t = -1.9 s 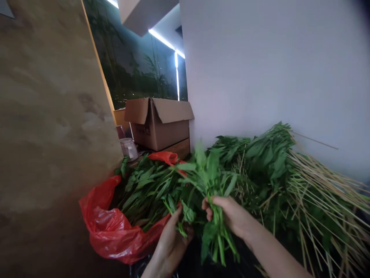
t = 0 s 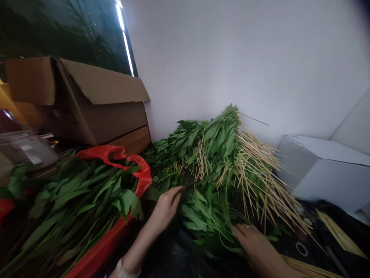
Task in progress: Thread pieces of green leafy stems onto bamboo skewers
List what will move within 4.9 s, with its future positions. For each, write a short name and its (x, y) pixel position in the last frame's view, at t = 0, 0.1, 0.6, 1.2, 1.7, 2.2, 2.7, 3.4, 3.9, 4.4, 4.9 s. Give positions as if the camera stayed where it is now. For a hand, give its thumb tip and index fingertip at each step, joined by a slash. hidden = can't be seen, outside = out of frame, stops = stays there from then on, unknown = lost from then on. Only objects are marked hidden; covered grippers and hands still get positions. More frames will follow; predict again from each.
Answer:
large bunch of leafy green stems: (213, 220) (216, 218) (204, 215) stops
single leafy green stem: hidden hidden hidden hidden hidden (212, 188) (213, 203) (210, 216) (216, 200) (212, 210) (209, 217)
left hand: (182, 196)/(185, 191) (188, 192)/(188, 192) (188, 222)/(190, 211) (208, 253)/(219, 241) (206, 259)/(214, 246) (193, 246)/(196, 234) (183, 205)/(191, 199) (183, 199)/(187, 202) unknown
right hand: (251, 251)/(225, 230) (245, 241)/(223, 223) (263, 229)/(258, 230) (237, 228)/(233, 230) (236, 217)/(232, 219) (228, 201)/(224, 199) (226, 211)/(222, 208) (218, 219)/(214, 219) (226, 207)/(220, 206) (221, 216)/(215, 215) (221, 221)/(212, 216)

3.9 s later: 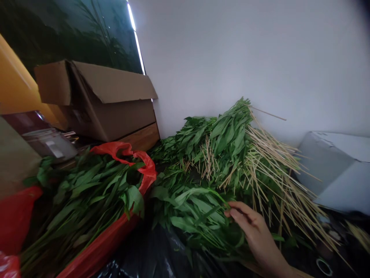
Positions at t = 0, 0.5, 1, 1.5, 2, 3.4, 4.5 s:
single leafy green stem: (220, 201) (215, 211) (212, 218) (220, 209) stops
right hand: (231, 210)/(225, 207) (225, 219)/(218, 216) (224, 223)/(214, 217) (229, 215)/(223, 213) (230, 214)/(224, 206) (224, 215)/(219, 217) (228, 219)/(221, 218)

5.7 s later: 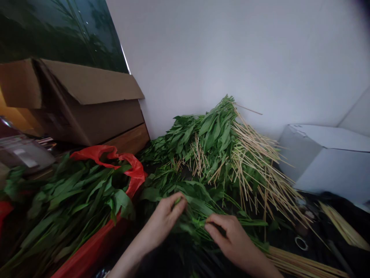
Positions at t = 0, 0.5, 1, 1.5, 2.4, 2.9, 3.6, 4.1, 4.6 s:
single leafy green stem: (202, 222) (229, 199) hidden hidden hidden hidden hidden hidden hidden
single leafy green stem: hidden hidden hidden (221, 186) (216, 196) (215, 202) (214, 194) (213, 201) (214, 204)
small bundle of plucked green leaves: hidden hidden (133, 261) (147, 244) hidden hidden hidden hidden hidden
right hand: (207, 226)/(207, 235) (241, 220)/(234, 222) (242, 220)/(229, 221) (232, 201)/(229, 196) (227, 208)/(225, 211) (224, 212)/(224, 220) (227, 203)/(224, 211) (226, 210)/(225, 220) (222, 212)/(225, 220)

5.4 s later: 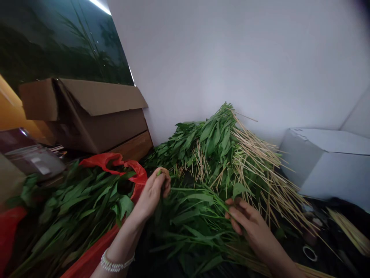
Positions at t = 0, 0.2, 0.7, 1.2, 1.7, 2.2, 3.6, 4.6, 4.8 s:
single leafy green stem: (216, 200) (214, 203) (213, 204) (214, 203) (213, 209) (211, 210) (212, 212) (214, 215) (213, 219)
small bundle of plucked green leaves: (159, 189) (182, 195) (171, 194) (162, 193) (185, 205) hidden (170, 200) (173, 205) (173, 203)
left hand: (167, 174)/(170, 181) (195, 195)/(194, 197) (197, 204)/(198, 204) (173, 180)/(173, 185) (200, 206)/(201, 208) (195, 210)/(197, 212) (203, 213)/(201, 213) (207, 222)/(207, 213) (207, 232)/(203, 221)
right hand: (229, 206)/(226, 206) (226, 208)/(224, 207) (226, 214)/(224, 207) (228, 212)/(223, 212) (231, 218)/(221, 211) (222, 215)/(218, 212) (221, 219)/(218, 225) (222, 217)/(218, 217) (220, 219)/(216, 221)

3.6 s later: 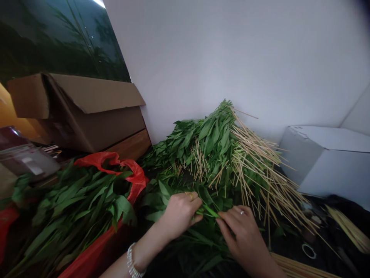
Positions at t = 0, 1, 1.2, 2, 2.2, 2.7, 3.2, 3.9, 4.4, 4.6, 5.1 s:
single leafy green stem: (211, 212) (214, 214) (212, 218) (217, 205) (213, 209) (216, 212) (221, 211) (215, 214) (236, 221) (237, 219) hidden
small bundle of plucked green leaves: (168, 199) (171, 204) (171, 202) (156, 181) (162, 178) (192, 204) (177, 221) (193, 214) (154, 225) (140, 235) (141, 232)
left hand: (202, 212)/(200, 212) (205, 221)/(206, 212) (206, 231)/(202, 220) (162, 164)/(164, 172) (180, 171)/(181, 174) (207, 206)/(207, 206) (188, 184)/(186, 188) (211, 214)/(212, 213) (170, 202)/(172, 208) (145, 186)/(143, 196) (160, 194)/(162, 202)
right hand: (221, 218)/(218, 224) (221, 217)/(217, 216) (219, 219)/(215, 220) (230, 207)/(224, 213) (223, 212)/(218, 213) (227, 213)/(222, 204) (228, 209)/(224, 206) (222, 217)/(215, 217) (245, 232)/(238, 238) (240, 237)/(239, 251) (223, 206)/(221, 208)

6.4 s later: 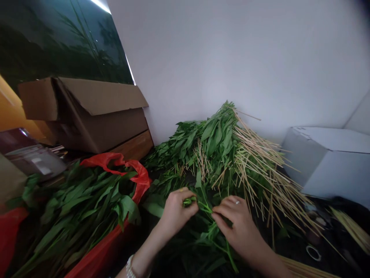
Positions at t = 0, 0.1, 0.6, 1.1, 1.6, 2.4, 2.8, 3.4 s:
single leafy green stem: (209, 210) (209, 207) (211, 211) (212, 205) (216, 207) (212, 193) (210, 211) (216, 198)
small bundle of plucked green leaves: (187, 204) (174, 192) (190, 214) (188, 207) (161, 196) (173, 202) (185, 218) (164, 202)
left hand: (191, 200)/(195, 203) (179, 187)/(183, 188) (205, 211)/(207, 209) (194, 204)/(198, 203) (169, 176)/(172, 178) (186, 201)/(187, 202) (192, 214)/(193, 219) (161, 169)/(164, 175)
right hand: (215, 213)/(213, 217) (217, 212)/(216, 217) (220, 214)/(214, 210) (225, 209)/(220, 205) (225, 209)/(228, 220) (241, 205)/(237, 206) (225, 212)/(218, 202) (225, 209)/(222, 221)

